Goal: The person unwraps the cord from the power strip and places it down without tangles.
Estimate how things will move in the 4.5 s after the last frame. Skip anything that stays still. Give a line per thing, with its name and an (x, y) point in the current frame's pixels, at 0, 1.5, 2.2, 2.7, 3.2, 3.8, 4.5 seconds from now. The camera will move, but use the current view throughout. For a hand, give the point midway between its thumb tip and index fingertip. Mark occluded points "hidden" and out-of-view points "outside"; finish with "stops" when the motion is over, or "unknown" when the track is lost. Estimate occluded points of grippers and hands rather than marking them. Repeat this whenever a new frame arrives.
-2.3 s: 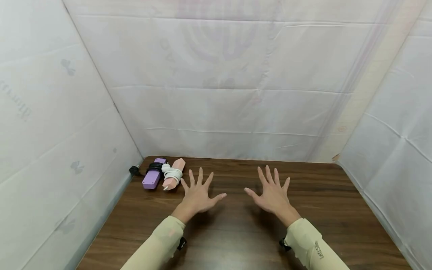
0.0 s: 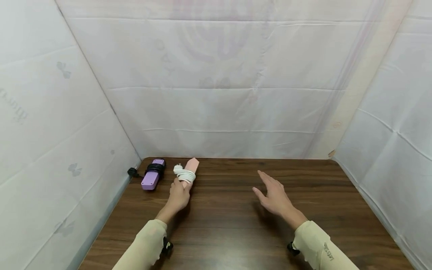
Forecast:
pink power strip with white cord: (187, 175) (232, 190) (227, 177) (232, 175) (232, 174) (235, 177) (233, 180)
left hand: (179, 181) (224, 190) (214, 181) (218, 178) (219, 178) (220, 180) (220, 184)
right hand: (251, 181) (223, 174) (236, 181) (240, 195) (241, 194) (233, 185) (232, 186)

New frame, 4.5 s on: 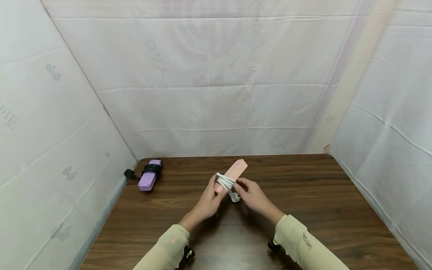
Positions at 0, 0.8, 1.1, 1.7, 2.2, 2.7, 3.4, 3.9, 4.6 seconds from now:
pink power strip with white cord: (229, 177) (230, 179) (229, 182) (222, 190) (221, 186) (223, 176) (212, 168) (207, 172) (205, 167)
left hand: (216, 182) (219, 188) (219, 185) (217, 185) (217, 181) (217, 173) (203, 166) (198, 168) (195, 166)
right hand: (228, 184) (227, 188) (228, 188) (223, 192) (226, 184) (217, 192) (222, 197) (244, 183) (256, 187)

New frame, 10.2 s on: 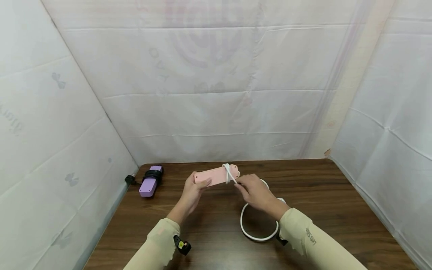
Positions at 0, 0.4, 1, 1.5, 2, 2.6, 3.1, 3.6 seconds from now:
right hand: (230, 186) (235, 178) (248, 177) (253, 187) (248, 179) (234, 176) (228, 187) (237, 172)

